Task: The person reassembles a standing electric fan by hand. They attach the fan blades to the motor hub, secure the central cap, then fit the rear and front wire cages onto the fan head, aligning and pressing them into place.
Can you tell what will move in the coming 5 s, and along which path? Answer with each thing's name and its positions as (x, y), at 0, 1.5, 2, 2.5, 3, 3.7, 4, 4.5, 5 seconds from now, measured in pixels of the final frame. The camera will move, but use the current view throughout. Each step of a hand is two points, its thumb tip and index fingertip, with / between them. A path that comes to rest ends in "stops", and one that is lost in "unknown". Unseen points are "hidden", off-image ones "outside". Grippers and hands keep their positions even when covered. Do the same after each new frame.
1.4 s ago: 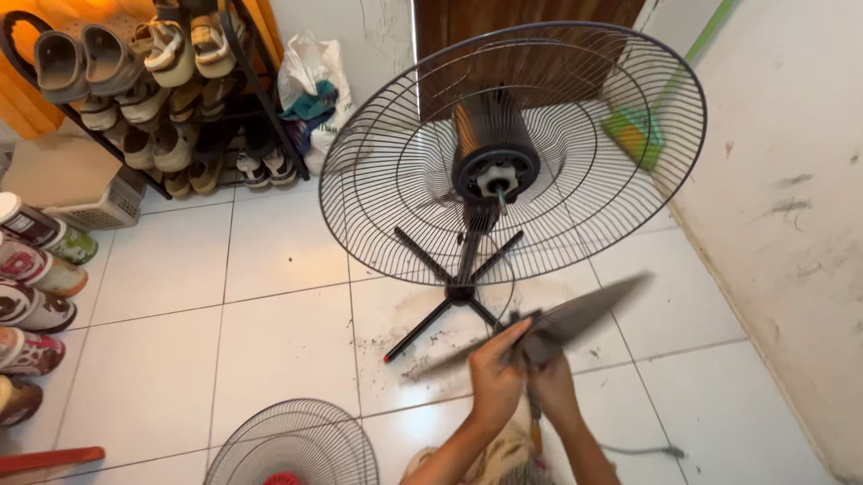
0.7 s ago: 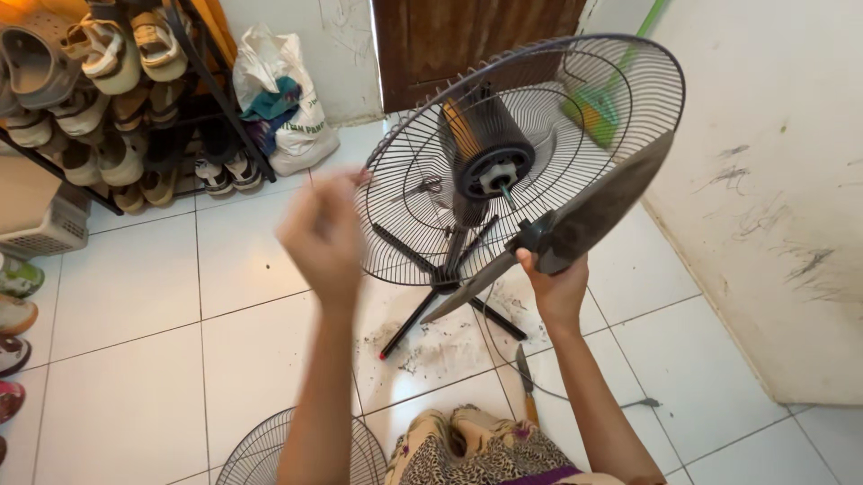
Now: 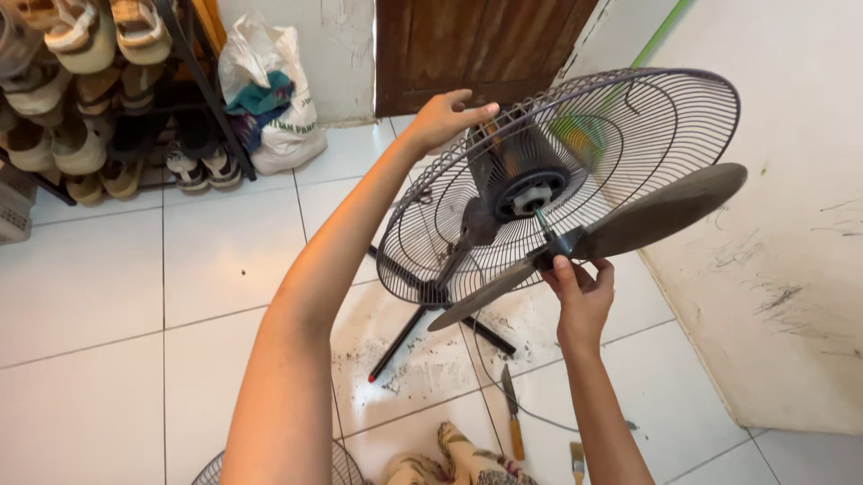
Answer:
dark three-blade fan propeller: (558, 252) (556, 243) (557, 237) (560, 235) (576, 232) (571, 241) (571, 245) (567, 244) (590, 255)
black standing fan with rear wire cage: (523, 191) (527, 208) (517, 208) (520, 194) (518, 196) (525, 202) (532, 209) (553, 256) (553, 256)
round whitish blade cap: hidden hidden (450, 172) (460, 177) (453, 182) (451, 182) (441, 178) (362, 285) (533, 317)
left hand: (493, 110)/(465, 93) (497, 143)/(489, 129) (502, 147)/(484, 140) (510, 145)/(486, 136) (507, 154)/(476, 142) (506, 157)/(479, 145) (496, 155)/(478, 142) (306, 215)/(354, 244) (520, 313)/(519, 298)
right hand: (561, 259)/(583, 251) (589, 237)/(544, 244) (591, 237)/(537, 278) (548, 254)/(588, 222) (561, 259)/(587, 229) (579, 246)/(585, 239) (581, 238)/(567, 244) (583, 246)/(556, 275) (548, 323)/(545, 293)

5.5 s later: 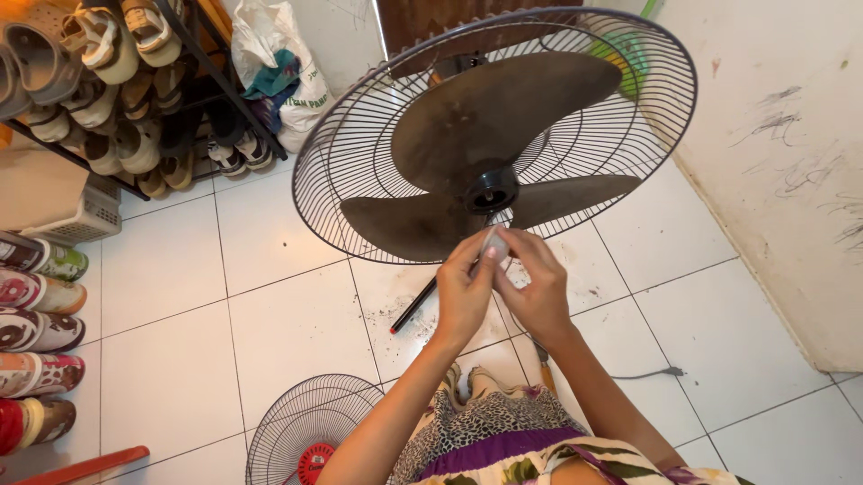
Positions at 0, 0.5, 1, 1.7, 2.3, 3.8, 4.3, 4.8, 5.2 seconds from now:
dark three-blade fan propeller: (491, 187) (491, 187) (491, 187) (491, 187) (506, 170) (505, 173) (500, 173) (505, 179) (497, 190)
black standing fan with rear wire cage: (485, 205) (485, 205) (461, 157) (480, 148) (489, 129) (492, 133) (494, 140) (513, 162) (519, 195)
round whitish blade cap: (494, 247) (516, 209) (521, 197) (516, 201) (522, 186) (514, 191) (507, 187) (504, 186) (498, 198)
left hand: (496, 248)/(498, 227) (356, 173)/(327, 130) (358, 180)/(362, 162) (344, 186)/(351, 170) (385, 199)/(360, 167) (379, 197)/(357, 166) (369, 190)/(349, 162) (361, 198)/(342, 164) (352, 198)/(329, 161)
right hand: (494, 262)/(503, 226) (507, 225)/(527, 205) (526, 198)/(536, 198) (541, 184)/(513, 223) (537, 177)/(520, 209) (522, 188)/(506, 210) (500, 202)/(514, 185) (494, 190)/(515, 197) (489, 211)/(513, 197)

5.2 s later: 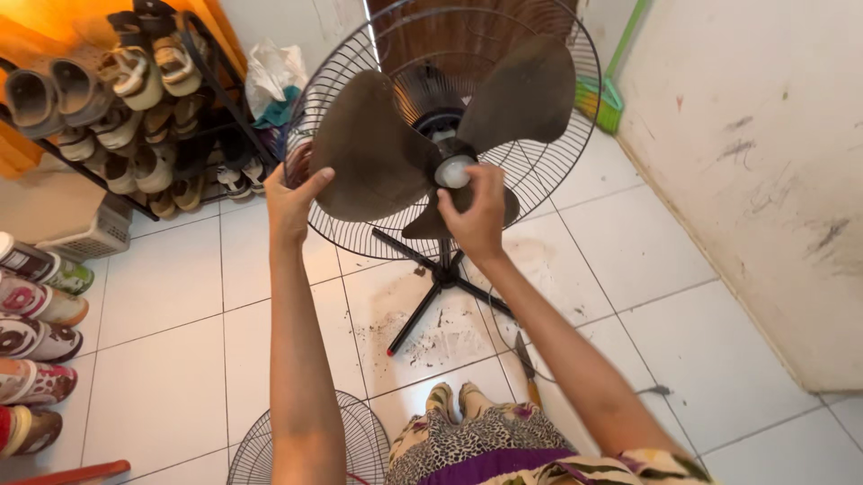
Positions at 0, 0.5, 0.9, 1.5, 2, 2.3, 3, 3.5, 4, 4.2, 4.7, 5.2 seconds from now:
dark three-blade fan propeller: (449, 159) (447, 152) (444, 144) (421, 139) (427, 142) (437, 140) (453, 130) (453, 136) (454, 135) (459, 146) (402, 63) (402, 63)
black standing fan with rear wire cage: (438, 129) (431, 122) (427, 119) (449, 211) stops
round whitish blade cap: (454, 171) (454, 175) (452, 171) (432, 172) (434, 171) (438, 165) (451, 160) (453, 166) (452, 167) (447, 182) (433, 173) (433, 173)
left hand: (331, 171)/(315, 142) (333, 174)/(319, 152) (327, 170)/(311, 149) (438, 146)/(414, 142) (433, 139)/(403, 135) (434, 132)/(415, 131) (445, 128)/(421, 137) (443, 128)/(414, 134) (443, 134)/(414, 149) (449, 150)/(433, 132) (381, 402)/(374, 395) outside
right hand: (448, 184)/(466, 170) (438, 174)/(460, 178) (447, 172)/(453, 164) (442, 157)/(417, 183) (445, 151)/(412, 179) (441, 150)/(428, 178) (433, 157)/(446, 184) (449, 148)/(446, 177) (444, 157)/(445, 189) (451, 175)/(444, 205) (422, 382)/(428, 394) (385, 464)/(394, 463)

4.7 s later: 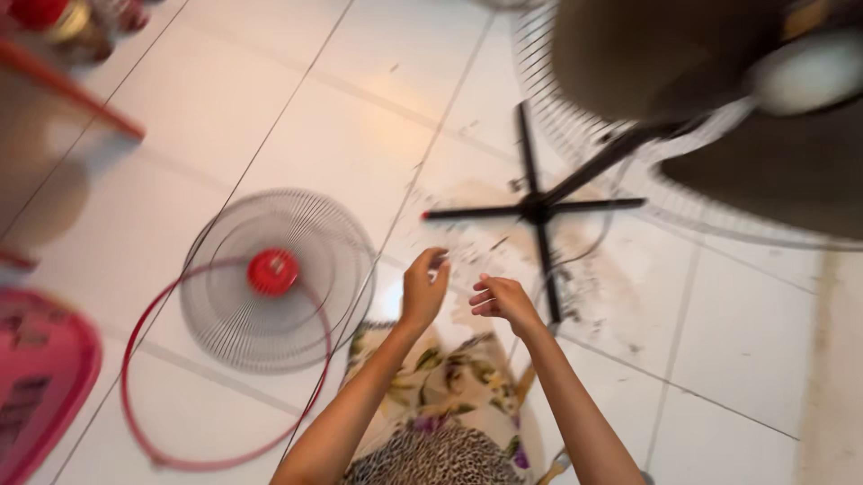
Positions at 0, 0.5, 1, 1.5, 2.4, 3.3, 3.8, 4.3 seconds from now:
wire fan cage with red center: (274, 275) (274, 275) (283, 246) (284, 255) (268, 302) (385, 381) stops
red plastic rim ring: (227, 364) (227, 364) (227, 364) (227, 364) (100, 300) outside outside outside
left hand: (446, 257)/(442, 247) (294, 339)/(279, 344) (210, 299)/(237, 313) (194, 395)/(157, 409) outside (534, 42)/(547, 13) outside outside
right hand: (484, 273)/(475, 286) (387, 309)/(390, 314) (387, 292)/(401, 293) (421, 264)/(411, 284) (381, 282)/(378, 292) outside outside outside

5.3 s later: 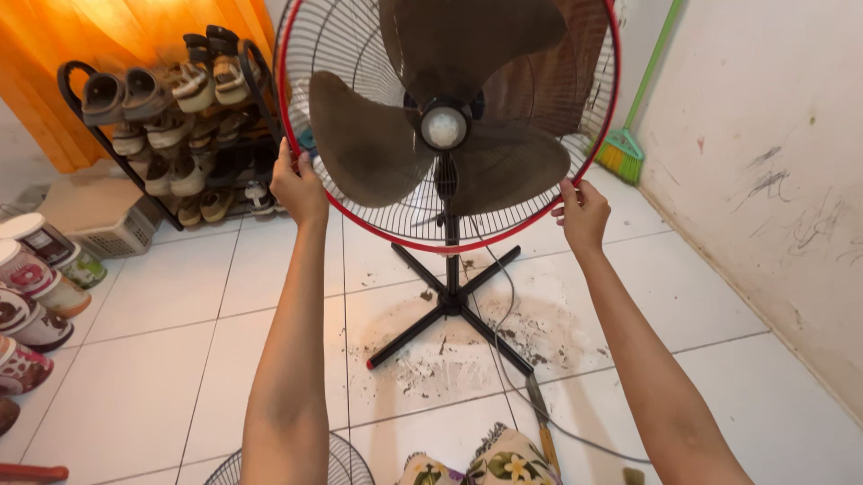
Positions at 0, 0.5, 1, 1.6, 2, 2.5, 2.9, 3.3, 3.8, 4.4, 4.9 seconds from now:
red plastic rim ring: (448, 84) (444, 100) (454, 91) (454, 97) (456, 97) (454, 98) (451, 96) (461, 100) (453, 93) (455, 92) (466, 102)
left hand: (302, 155)/(288, 138) (296, 165)/(290, 157) (301, 164)/(296, 154) (295, 161)/(294, 154) (296, 158)/(296, 152) (295, 157)/(294, 150) (289, 151)/(300, 155) (295, 151)/(304, 157) (293, 151)/(297, 150) (290, 151)/(295, 150) (306, 169)/(310, 165)
right hand: (564, 181)/(561, 190) (574, 171)/(567, 188) (572, 170)/(568, 192) (570, 175)/(567, 192) (567, 177)/(564, 191) (568, 175)/(568, 192) (589, 154)/(590, 168) (620, 97)/(613, 92) (613, 101)/(613, 93) (609, 103)/(609, 94) (581, 173)/(588, 164)

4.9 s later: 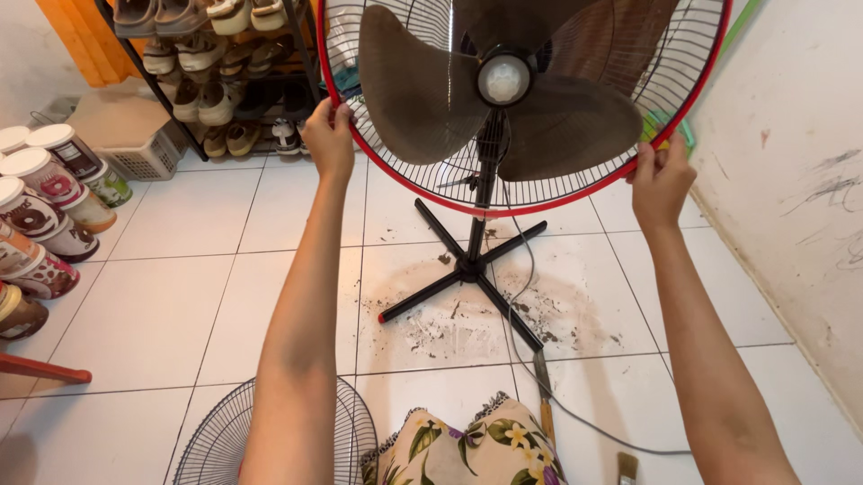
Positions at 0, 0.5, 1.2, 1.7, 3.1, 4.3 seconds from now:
red plastic rim ring: (523, 47) (509, 60) (509, 64) (504, 66) (503, 72) (518, 70)
left hand: (344, 102)/(347, 99) (382, 165)/(397, 167) (408, 181)/(415, 181) (456, 200)/(461, 199) (473, 200)/(467, 198) (448, 196)/(455, 195)
right hand: (644, 141)/(653, 132) (637, 145)/(646, 129) (587, 185)/(592, 172) (555, 194)/(556, 186) (497, 203)/(510, 197) (510, 203)/(515, 201)

